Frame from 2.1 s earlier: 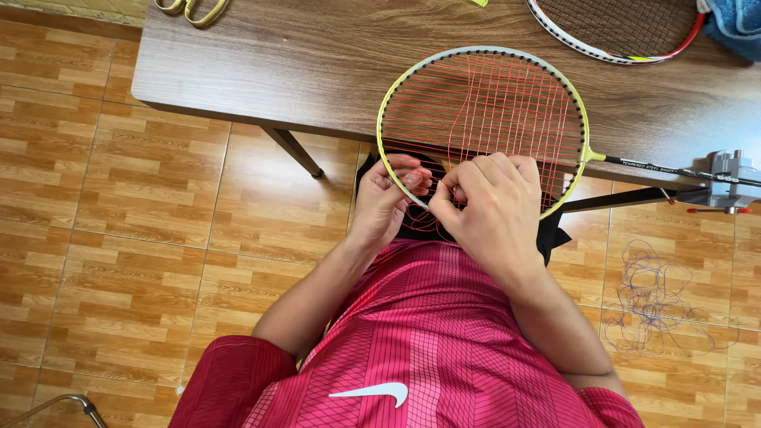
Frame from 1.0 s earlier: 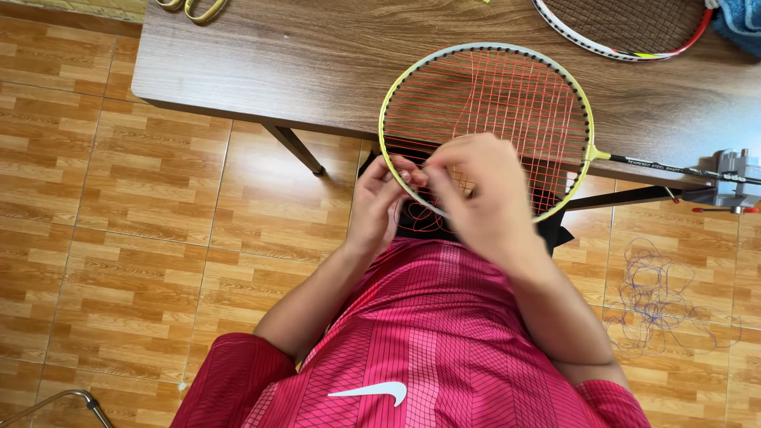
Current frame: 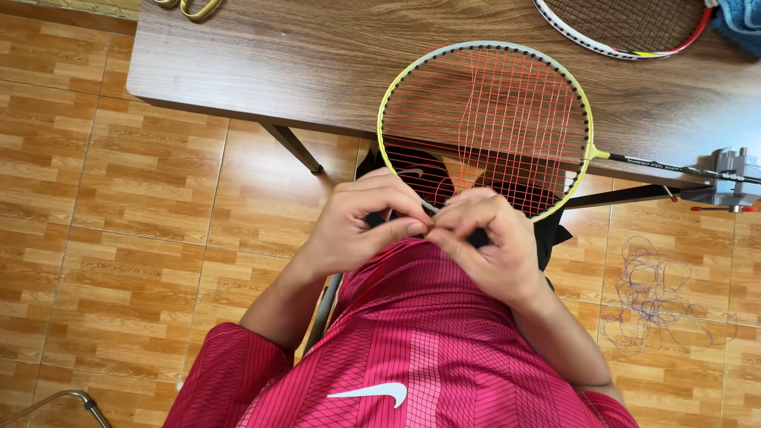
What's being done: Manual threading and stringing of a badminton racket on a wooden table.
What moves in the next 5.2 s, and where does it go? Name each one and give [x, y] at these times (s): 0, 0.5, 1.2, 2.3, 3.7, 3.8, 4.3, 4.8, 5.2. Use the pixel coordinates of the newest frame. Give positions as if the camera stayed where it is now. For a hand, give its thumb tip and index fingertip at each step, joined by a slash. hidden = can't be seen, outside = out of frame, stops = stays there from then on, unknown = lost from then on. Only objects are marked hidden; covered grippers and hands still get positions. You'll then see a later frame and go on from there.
red racket string: [438, 209] [441, 200] [440, 195] [431, 193] [428, 208] [427, 205] [431, 194] [446, 182] [436, 188]
left hand: [422, 228]/[421, 219] [410, 158]/[408, 137] [387, 168]/[405, 167] [406, 163]/[420, 159] [412, 166]/[413, 160] [409, 166]/[411, 157] [432, 166]/[427, 150] [413, 132]/[404, 131] [399, 147]/[395, 138]
right hand: [431, 234]/[460, 227] [460, 185]/[467, 185] [460, 170]/[471, 171] [447, 183]/[453, 180] [409, 161]/[419, 155] [420, 148]/[425, 142] [439, 169]/[439, 160] [467, 165]/[466, 164] [453, 173]/[461, 170]

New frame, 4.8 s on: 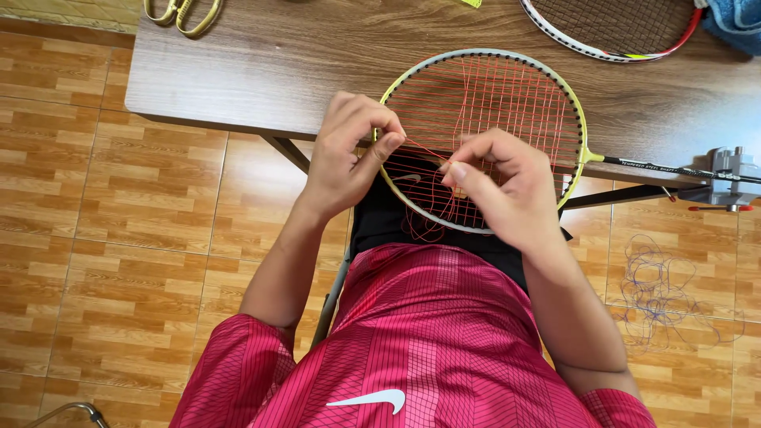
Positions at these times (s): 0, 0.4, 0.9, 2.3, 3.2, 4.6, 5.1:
red racket string: [438, 184] [428, 190] [425, 189] [415, 198] [444, 186] [437, 201] [438, 199]
left hand: [403, 136]/[394, 134] [390, 150]/[386, 142] [346, 150]/[344, 146] [394, 155]/[405, 149] [409, 164]/[393, 136] [394, 125]/[391, 124] [399, 140]/[393, 134]
right hand: [457, 167]/[456, 166] [445, 174]/[452, 172] [444, 177]/[451, 173] [420, 171]/[432, 157] [548, 120]/[547, 119] [469, 159]/[476, 157] [480, 136]/[488, 142]

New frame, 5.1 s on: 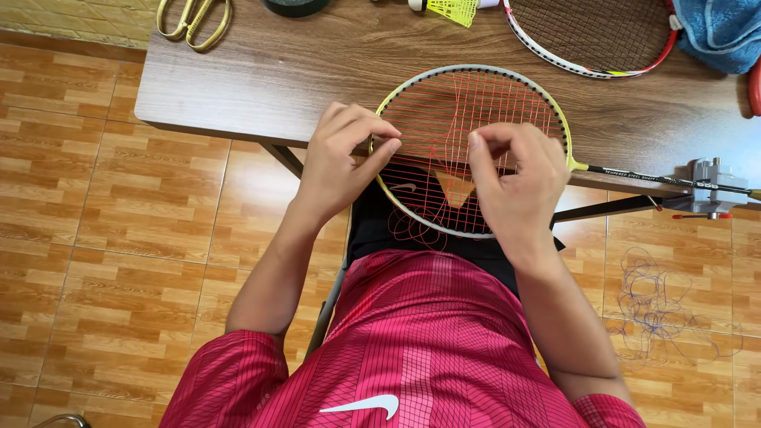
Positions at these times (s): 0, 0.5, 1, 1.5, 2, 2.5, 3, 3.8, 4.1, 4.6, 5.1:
red racket string: [433, 196] [436, 196] [439, 192] [432, 196] [431, 198] [432, 198] [430, 198] [431, 196] [435, 165] [429, 150] [429, 155]
left hand: [396, 142]/[391, 137] [427, 157]/[433, 139] [427, 188]/[430, 177] [413, 146]/[411, 137] [421, 154]/[418, 139] [426, 153]/[420, 144] [410, 151]/[407, 145] [425, 151]/[425, 145] [428, 63]/[426, 55] [454, 64]/[463, 45] [409, 106]/[417, 100]
right hand: [471, 137]/[478, 142] [474, 136]/[480, 138] [464, 136]/[471, 136] [455, 135]/[465, 138] [450, 142]/[458, 140] [449, 148]/[456, 146] [441, 167]/[448, 165] [441, 165]/[447, 158] [467, 118]/[472, 87] [487, 59]/[482, 67] [447, 133]/[451, 128]

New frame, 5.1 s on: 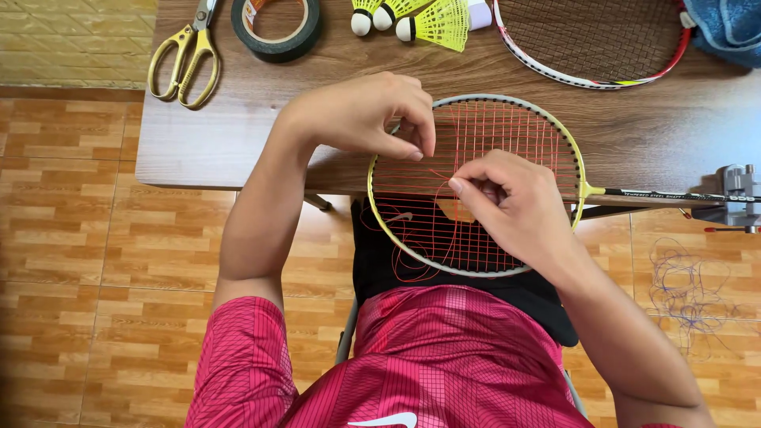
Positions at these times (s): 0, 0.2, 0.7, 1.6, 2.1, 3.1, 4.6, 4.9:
red racket string: [440, 208] [437, 204] [438, 206] [446, 188] [439, 198] [434, 207] [439, 192] [434, 188]
left hand: [415, 161]/[423, 155] [414, 167]/[421, 161] [414, 172]/[436, 171] [438, 86]/[427, 86] [456, 107]/[456, 98] [420, 162]/[437, 162] [447, 65]/[454, 56] [446, 91]/[454, 79]
right hand: [457, 185]/[460, 179] [456, 189]/[459, 184] [453, 189]/[460, 186] [446, 107]/[442, 104] [496, 96]/[496, 100] [450, 180]/[453, 173] [485, 67]/[483, 73] [467, 101]/[466, 101]

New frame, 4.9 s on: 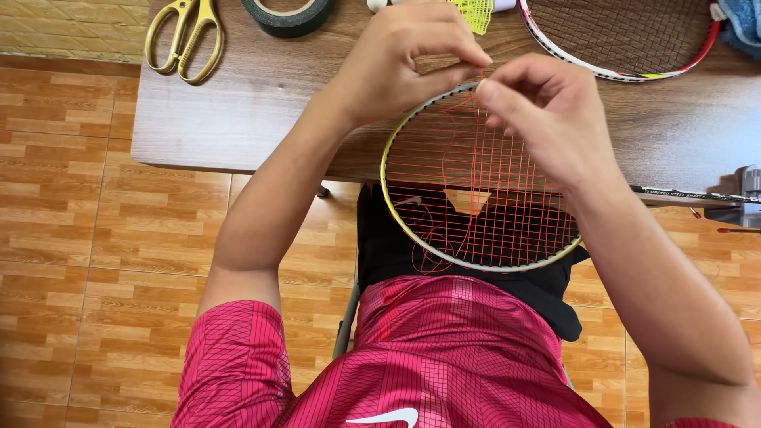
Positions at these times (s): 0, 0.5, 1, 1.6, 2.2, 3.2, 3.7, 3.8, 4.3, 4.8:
left hand: [466, 78]/[477, 64] [474, 108]/[477, 95] [435, 114]/[444, 109] [429, 124]/[435, 122] [443, 141]/[451, 132] [429, 128]/[448, 134] stops
right hand: [487, 89]/[485, 89] [508, 86]/[510, 92] [482, 125]/[485, 127] [463, 128]/[472, 128] [463, 137]/[472, 137] [462, 132]/[476, 133] [457, 139]/[469, 140] [455, 143]/[465, 144] [471, 129]/[483, 129] [460, 141]/[471, 142]

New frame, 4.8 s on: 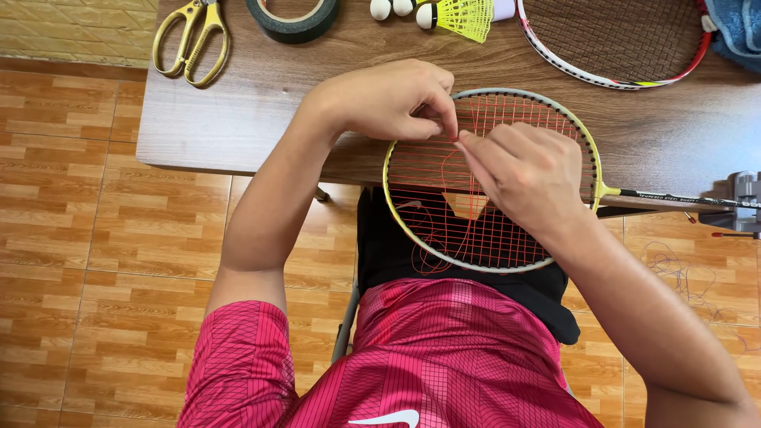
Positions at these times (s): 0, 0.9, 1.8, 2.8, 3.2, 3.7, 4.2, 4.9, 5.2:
left hand: [433, 135]/[447, 139] [439, 145]/[439, 139] [471, 109]/[476, 100] [451, 92]/[455, 84] [445, 112]/[447, 106] [438, 117]/[444, 115] [436, 116]/[447, 116] [437, 130]/[444, 126] [451, 122]/[447, 117]
right hand: [459, 144]/[470, 146] [452, 154]/[469, 156] [519, 23]/[515, 29] [481, 128]/[485, 122] [481, 134]/[481, 126] [477, 136]/[481, 135] [475, 131]/[478, 124] [469, 136]/[476, 137] [470, 136]/[478, 135]

